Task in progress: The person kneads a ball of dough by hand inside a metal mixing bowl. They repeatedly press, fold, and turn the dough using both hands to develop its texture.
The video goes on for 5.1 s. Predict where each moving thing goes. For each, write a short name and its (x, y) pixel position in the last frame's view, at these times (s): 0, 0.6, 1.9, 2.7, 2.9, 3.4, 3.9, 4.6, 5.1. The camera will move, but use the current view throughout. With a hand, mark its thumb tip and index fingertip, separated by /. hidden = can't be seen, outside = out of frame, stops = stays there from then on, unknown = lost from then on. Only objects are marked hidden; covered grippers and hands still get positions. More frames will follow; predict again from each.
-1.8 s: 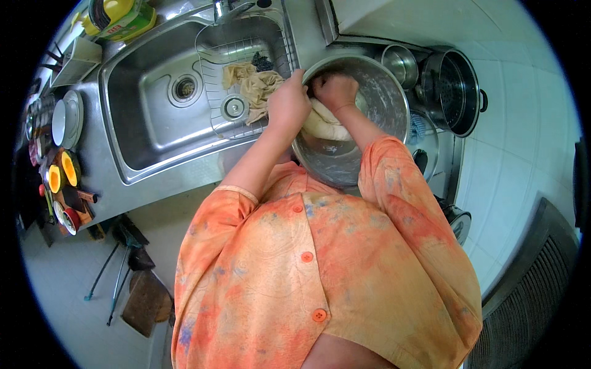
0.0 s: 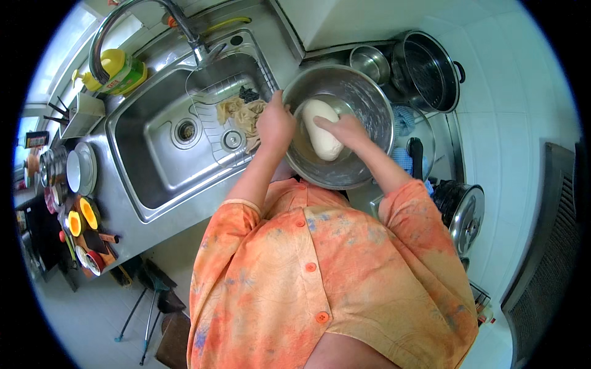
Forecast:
white ball of dough: (322, 129) (333, 133) (315, 135) (330, 158) (331, 155) (325, 137) (326, 158) (316, 137) (311, 154)
large metal mixing bowl: (336, 126) (336, 127) (328, 127) (322, 128) (322, 127) (327, 124) (323, 127) (326, 125) (319, 128)
left hand: (285, 107)/(280, 94) (297, 101)/(282, 79) (330, 102)/(314, 101) (345, 161)/(351, 150) (344, 148)/(340, 146) (347, 115)/(329, 116) (333, 157)/(330, 148) (336, 108)/(322, 110) (324, 174)/(333, 160)
right hand: (315, 126)/(334, 114) (371, 144)/(396, 135) (350, 166)/(366, 157) (350, 163)/(364, 154) (350, 164)/(363, 154) (349, 159)/(365, 149) (347, 161)/(361, 149) (351, 158)/(366, 148) (347, 160)/(360, 150)

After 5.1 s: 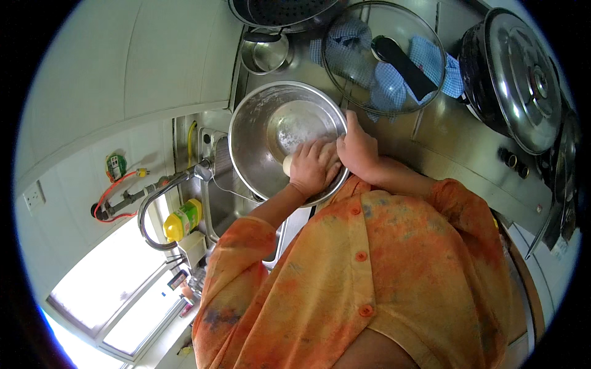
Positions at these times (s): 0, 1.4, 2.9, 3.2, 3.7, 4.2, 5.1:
white ball of dough: (309, 161) (301, 152) (294, 152) (295, 150) (302, 135) (311, 145) (306, 129)
left hand: (337, 162)/(333, 144) (291, 149)/(287, 138) (271, 130)/(275, 139) (257, 136)/(274, 135) (276, 116)/(268, 115) (286, 125)/(292, 137) (277, 96)/(289, 106)

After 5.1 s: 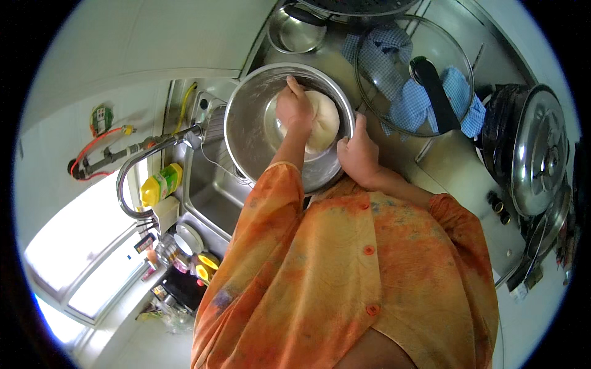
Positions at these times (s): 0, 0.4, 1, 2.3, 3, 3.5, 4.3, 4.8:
white ball of dough: (314, 122) (309, 124) (312, 120) (314, 121) (321, 124) (319, 143) (309, 121) (320, 137)
large metal mixing bowl: (290, 128) (288, 126) (294, 117) (297, 118) (295, 122) (294, 120) (292, 120) (298, 122)
left hand: (293, 79)/(300, 92) (270, 125)/(266, 121) (256, 148)/(241, 149) (260, 143)/(247, 135) (260, 145)/(247, 137) (254, 140)/(241, 131) (253, 142)/(240, 132) (258, 143)/(245, 132)
right hand: (346, 139)/(353, 115) (338, 129)/(357, 103) (280, 115)/(289, 89) (293, 118)/(299, 101) (286, 131)/(293, 124) (290, 139)/(296, 125) (264, 111)/(276, 106) (304, 153)/(306, 146)

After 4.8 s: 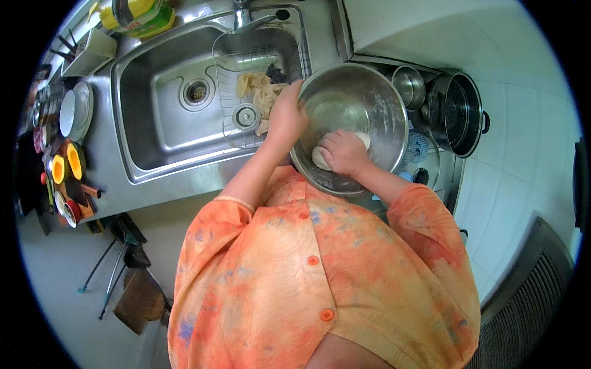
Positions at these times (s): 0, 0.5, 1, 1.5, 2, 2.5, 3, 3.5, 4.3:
white ball of dough: (340, 150) (329, 128) (345, 150) (328, 127) (325, 137) (377, 166) (389, 162) (344, 124) (333, 124)
left hand: (300, 103)/(301, 83) (299, 97)/(299, 78) (299, 101)/(298, 81) (294, 97)/(293, 77) (294, 98)/(291, 77) (343, 164)/(373, 122) (375, 183)/(382, 137) (340, 137)/(330, 106) (293, 101)/(293, 74)
right hand: (321, 150)/(326, 146) (317, 91)/(322, 96) (310, 162)/(313, 151) (312, 87)/(312, 87) (330, 144)/(352, 126) (372, 184)/(384, 191) (378, 183)/(419, 135) (340, 100)/(350, 93) (321, 95)/(329, 93)

